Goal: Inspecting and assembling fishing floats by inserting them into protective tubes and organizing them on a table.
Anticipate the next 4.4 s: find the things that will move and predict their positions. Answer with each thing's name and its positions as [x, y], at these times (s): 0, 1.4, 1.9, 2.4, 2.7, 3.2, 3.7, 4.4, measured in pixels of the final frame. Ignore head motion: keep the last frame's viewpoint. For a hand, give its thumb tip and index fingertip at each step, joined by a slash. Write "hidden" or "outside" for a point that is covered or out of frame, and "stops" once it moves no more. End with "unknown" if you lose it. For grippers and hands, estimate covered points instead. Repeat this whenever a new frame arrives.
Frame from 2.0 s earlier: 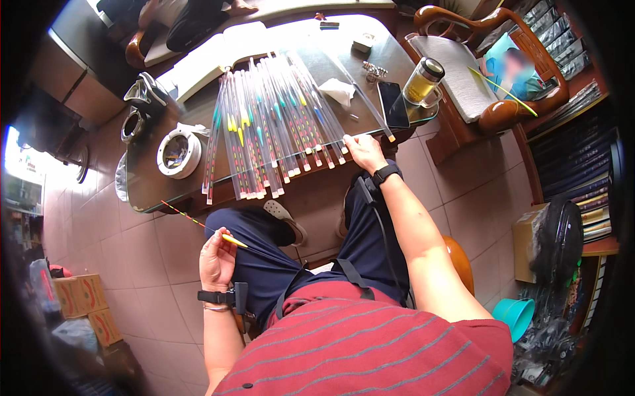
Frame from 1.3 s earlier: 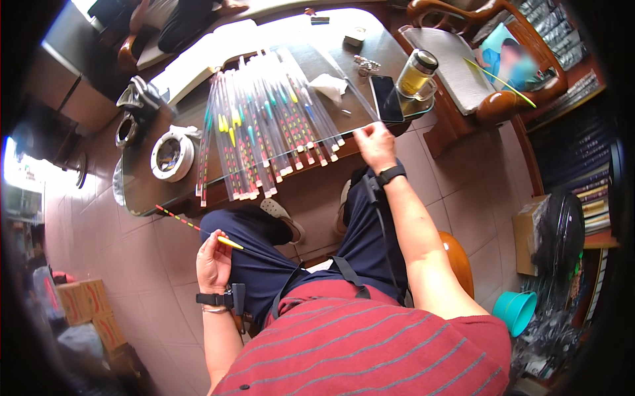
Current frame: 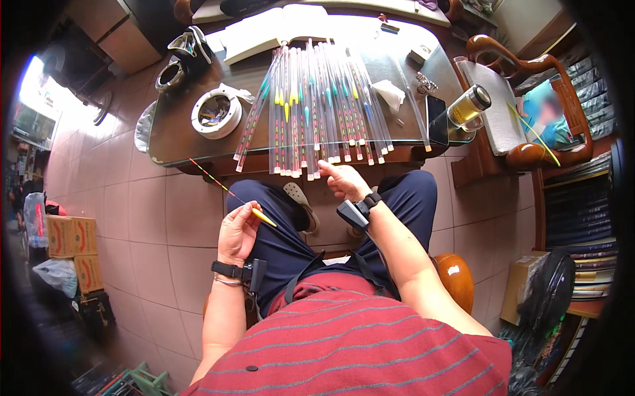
right hand: [322, 163]/[321, 176] [308, 174]/[303, 177] [300, 168]/[296, 178] [321, 158]/[313, 163] [329, 157]/[322, 160] [303, 165]/[295, 169] [280, 178]/[290, 182] [300, 152]/[296, 157]

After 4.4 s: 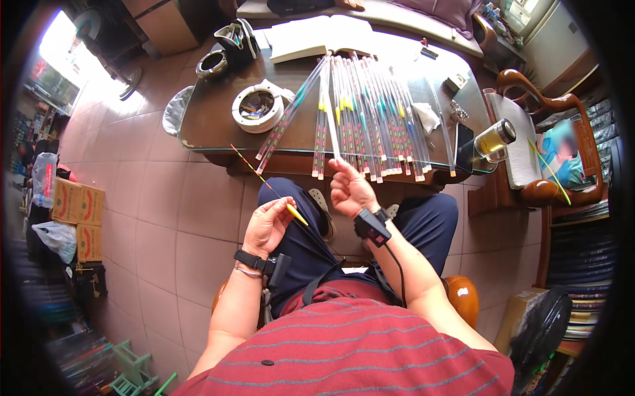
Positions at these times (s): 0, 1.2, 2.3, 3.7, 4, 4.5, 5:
yellow fishing float with striped tip: [289, 207] [328, 175] [347, 174] [493, 158] [487, 154] [479, 151] [433, 145]
clear tube with pink caps: [330, 119] [287, 146] [285, 180] [267, 161] [267, 165] [265, 167] [277, 168]
left hand: [281, 202]/[289, 200] [318, 167]/[330, 163] [327, 172]/[333, 163] [278, 153]/[279, 138] [279, 158]/[281, 144] [283, 159]/[283, 146] [295, 163]/[296, 149]
right hand: [339, 159]/[335, 164] [384, 182]/[381, 182] [391, 189]/[379, 182] [511, 163]/[497, 152] [507, 157]/[492, 149] [501, 153]/[485, 146] [461, 144]/[444, 137]

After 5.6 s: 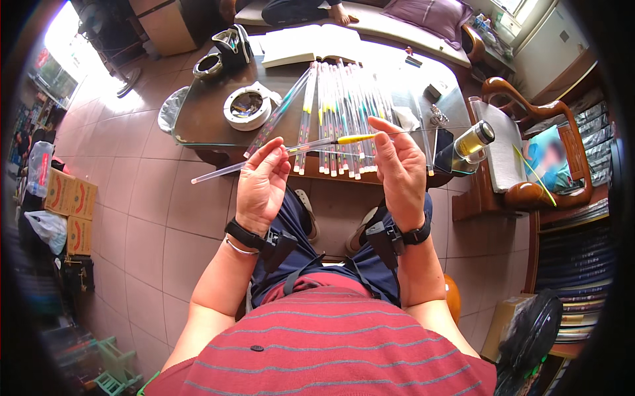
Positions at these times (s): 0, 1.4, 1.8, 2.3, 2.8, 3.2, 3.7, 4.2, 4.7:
yellow fishing float with striped tip: [340, 141] [237, 166] [242, 174] [247, 179] [247, 182] [243, 185] [240, 185] [230, 181] [228, 176]
clear tube with pink caps: [266, 160] [262, 164] [269, 168] [271, 173] [271, 176] [267, 179] [260, 180] [248, 177] [245, 173]
left hand: [275, 152]/[278, 140] [279, 159]/[281, 146] [283, 160]/[285, 149] [291, 164]/[294, 153] [300, 169]/[299, 156] [304, 169]/[301, 159] [304, 170]/[301, 160] [297, 166]/[295, 157] [297, 168]/[296, 157]
right hand: [379, 137]/[372, 122] [353, 158]/[349, 147] [361, 150]/[355, 142] [357, 153]/[354, 143] [359, 155]/[360, 145] [360, 154]/[358, 151] [361, 151]/[359, 156] [350, 158]/[348, 152] [349, 162]/[347, 154]

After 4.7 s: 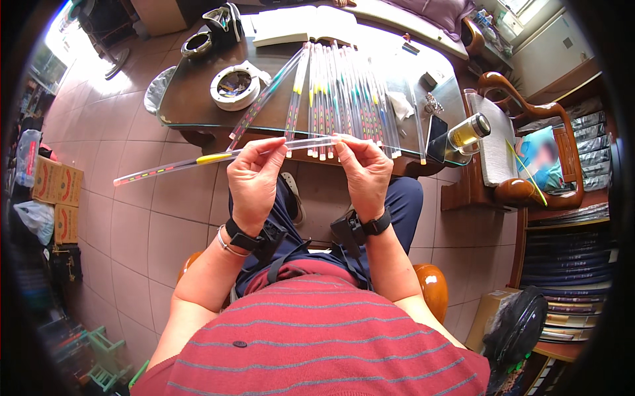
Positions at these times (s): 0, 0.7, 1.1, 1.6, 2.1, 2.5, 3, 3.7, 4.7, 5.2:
yellow fishing float with striped tip: [211, 158] [228, 149] [337, 128] [421, 121] stops
clear tube with pink caps: [228, 155] [220, 145] [421, 116] stops
long clear tube with orange caps and a dark float: [417, 116] [417, 116] [417, 116] [428, 133] [428, 127] [428, 122] [291, 89] [214, 129] [228, 169] [217, 196]
left hand: [285, 150]/[283, 139] [293, 171]/[296, 164] [297, 177]/[297, 155] [301, 193]/[306, 187] [299, 196]/[304, 189] [298, 192]/[303, 187] [326, 177]/[327, 160] [271, 149]/[277, 152] [306, 186]/[302, 184] [309, 200]/[304, 191]
right hand: [339, 146]/[338, 138] [314, 186]/[315, 167] [413, 158]/[411, 154] [429, 156]/[432, 158] [421, 150]/[422, 150] [422, 144]/[427, 144] [369, 184]/[365, 176] [320, 193]/[316, 209] [326, 178]/[317, 172] [315, 193]/[310, 196]

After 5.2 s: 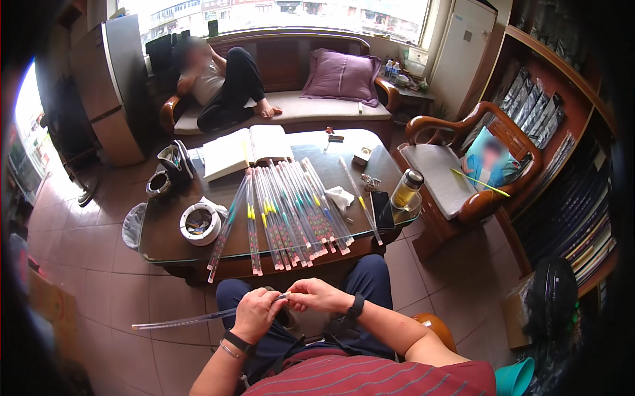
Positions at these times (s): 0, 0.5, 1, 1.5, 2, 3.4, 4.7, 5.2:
long clear tube with orange caps and a dark float: [211, 316] [221, 315] [227, 323] [222, 320] [216, 315] [217, 316] [216, 312] [208, 310]
left hand: [285, 302]/[280, 296] [279, 296]/[276, 292] [281, 305]/[276, 301] [280, 304]/[274, 300] [280, 307]/[274, 299] [283, 309]/[277, 299] [285, 311]/[280, 301] [288, 315]/[283, 305]
right hand: [290, 295]/[287, 298] [283, 292]/[292, 291] [282, 294]/[293, 298] [286, 291]/[291, 296] [289, 303]/[285, 301] [289, 304]/[286, 300] [299, 302]/[293, 307] [292, 309]/[292, 312]

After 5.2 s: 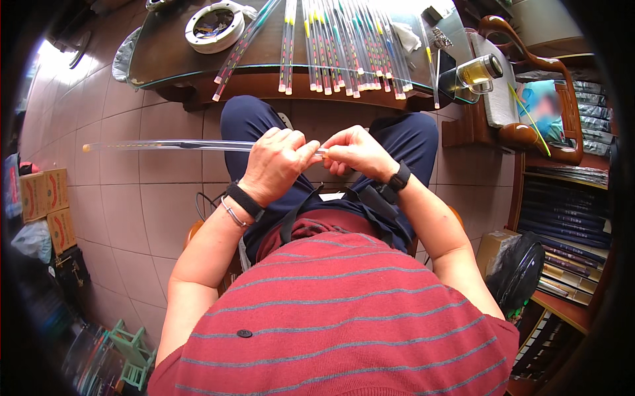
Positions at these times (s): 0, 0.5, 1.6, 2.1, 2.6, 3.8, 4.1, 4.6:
long clear tube with orange caps and a dark float: [205, 146] [194, 153] [201, 172] [201, 175] [201, 163] [192, 162] [200, 151] [191, 162]
left hand: [318, 160]/[314, 145] [316, 161]/[312, 150] [312, 160]/[305, 154] [317, 162]/[311, 156] [314, 159]/[312, 151] [318, 164]/[308, 161] [316, 161]/[310, 155] [316, 160]/[309, 153]

